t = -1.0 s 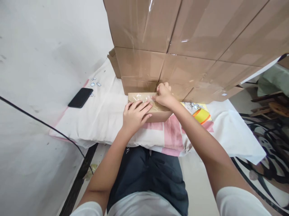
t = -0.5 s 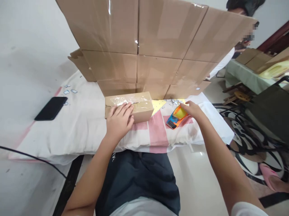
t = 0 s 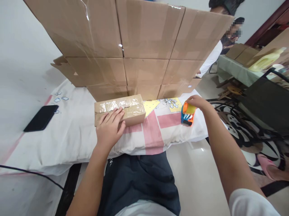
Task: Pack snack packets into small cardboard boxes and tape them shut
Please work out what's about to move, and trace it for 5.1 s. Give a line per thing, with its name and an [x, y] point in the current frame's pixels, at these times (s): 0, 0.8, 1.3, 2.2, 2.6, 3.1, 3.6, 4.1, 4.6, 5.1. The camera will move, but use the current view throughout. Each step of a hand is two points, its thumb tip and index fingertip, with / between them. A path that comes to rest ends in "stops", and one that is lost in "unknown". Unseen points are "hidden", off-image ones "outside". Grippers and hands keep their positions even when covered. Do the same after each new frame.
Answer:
small taped cardboard box: [120, 112] [120, 112] [120, 112] [117, 115] [115, 115] [113, 115] [117, 116] [120, 118] [117, 121] [119, 118]
left hand: [123, 121]/[126, 111] [122, 127]/[126, 117] [120, 129]/[124, 120] [105, 123]/[107, 113] [103, 123]/[105, 113] [101, 126]/[103, 116] [109, 124]/[113, 114] [115, 125]/[119, 115] [141, 138]/[132, 126] [138, 129]/[132, 127]
right hand: [187, 103]/[186, 103] [175, 105]/[172, 105] [175, 105]/[173, 107] [138, 118]/[137, 120] [135, 118]/[136, 119] [135, 118]/[136, 116] [141, 123]/[137, 115] [143, 126]/[140, 118] [142, 136]/[136, 126] [149, 130]/[137, 126]

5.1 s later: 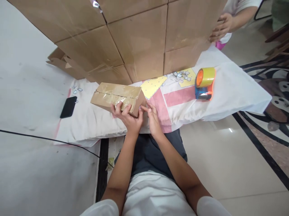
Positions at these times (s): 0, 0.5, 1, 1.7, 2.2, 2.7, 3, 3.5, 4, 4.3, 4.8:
small white sticker label: hidden hidden hidden [136, 115] [136, 115] [137, 115] [138, 114] [136, 117] [135, 125] [137, 123] [142, 126]
left hand: [140, 110]/[131, 107] [140, 109]/[130, 104] [138, 108]/[130, 104] [136, 115]/[125, 112] [135, 115]/[125, 111] [136, 117]/[125, 112] [136, 116]/[124, 112] [136, 123]/[115, 111] [129, 127]/[123, 124] [137, 127]/[136, 127] [143, 128]/[142, 127]
right hand: [150, 109]/[140, 107] [146, 109]/[139, 106] [143, 108]/[140, 103] [135, 113]/[140, 102] [136, 113]/[140, 100] [139, 112]/[140, 100] [137, 113]/[140, 100] [137, 116]/[139, 103] [144, 120]/[144, 116] [141, 120]/[140, 119] [146, 126]/[142, 126]

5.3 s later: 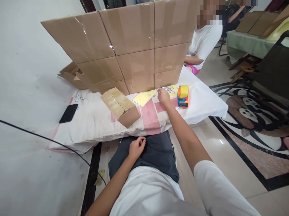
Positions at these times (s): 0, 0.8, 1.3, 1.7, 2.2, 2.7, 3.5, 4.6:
left hand: [144, 140]/[145, 140] [142, 140]/[144, 141] [125, 124]/[113, 113] [131, 121]/[115, 112] stops
right hand: [160, 93]/[158, 90] [162, 86]/[165, 88] [131, 119]/[134, 120] [132, 117]/[134, 119] [133, 118]/[135, 117] [132, 120]/[134, 118] [133, 122]/[130, 118] [133, 123]/[130, 116]

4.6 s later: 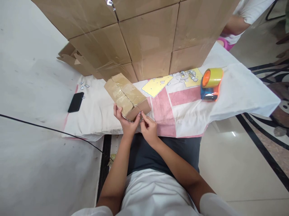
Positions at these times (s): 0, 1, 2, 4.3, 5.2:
small taped cardboard box: [127, 98] [127, 97] [127, 96] [252, 57] [230, 44]
small white sticker label: [141, 113] [140, 113] [140, 110] [249, 77] [236, 55]
left hand: [139, 115]/[122, 107] [139, 114]/[122, 108] [137, 113]/[123, 107] [256, 92]/[256, 69] [75, 98]/[81, 100]
right hand: [143, 120]/[140, 111] [141, 113]/[146, 97] [141, 109]/[143, 97] [257, 69]/[259, 69] [94, 80]/[96, 83]

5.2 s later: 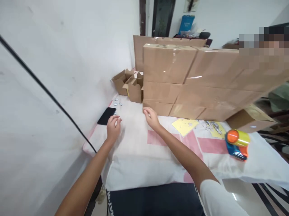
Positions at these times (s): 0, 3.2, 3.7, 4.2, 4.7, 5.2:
small cardboard box with flaps: [136, 89] hidden [168, 122] [170, 119] [178, 135] [177, 136]
yellow snack packet: hidden [167, 142] [171, 143] [175, 142] [190, 114] [172, 132]
right hand: [144, 110]/[142, 111] [170, 148]/[177, 139] [170, 148]/[174, 139] [178, 149]/[178, 143] [203, 123]/[201, 110] [182, 136]/[174, 132]

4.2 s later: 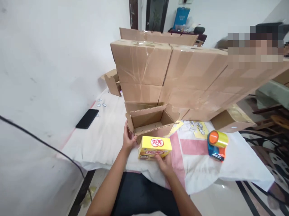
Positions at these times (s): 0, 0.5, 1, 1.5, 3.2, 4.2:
orange and blue tape dispenser: [217, 145] [217, 145] [217, 145] [217, 145] [217, 145] [209, 149]
small cardboard box with flaps: [151, 123] [158, 141] [157, 142] [158, 143] [165, 151] [154, 145]
yellow snack packet: [155, 148] [162, 123] [151, 138] [154, 139] hidden hidden
left hand: [136, 137]/[127, 121] [136, 143]/[139, 126] [138, 150]/[138, 127] [138, 151]/[139, 129] [144, 144]/[148, 129] [155, 143]/[156, 133]
right hand: [157, 156]/[159, 148] [174, 133]/[174, 118] [161, 142]/[153, 138] [162, 145]/[155, 139] [187, 136]/[176, 133] [214, 149]/[210, 146]

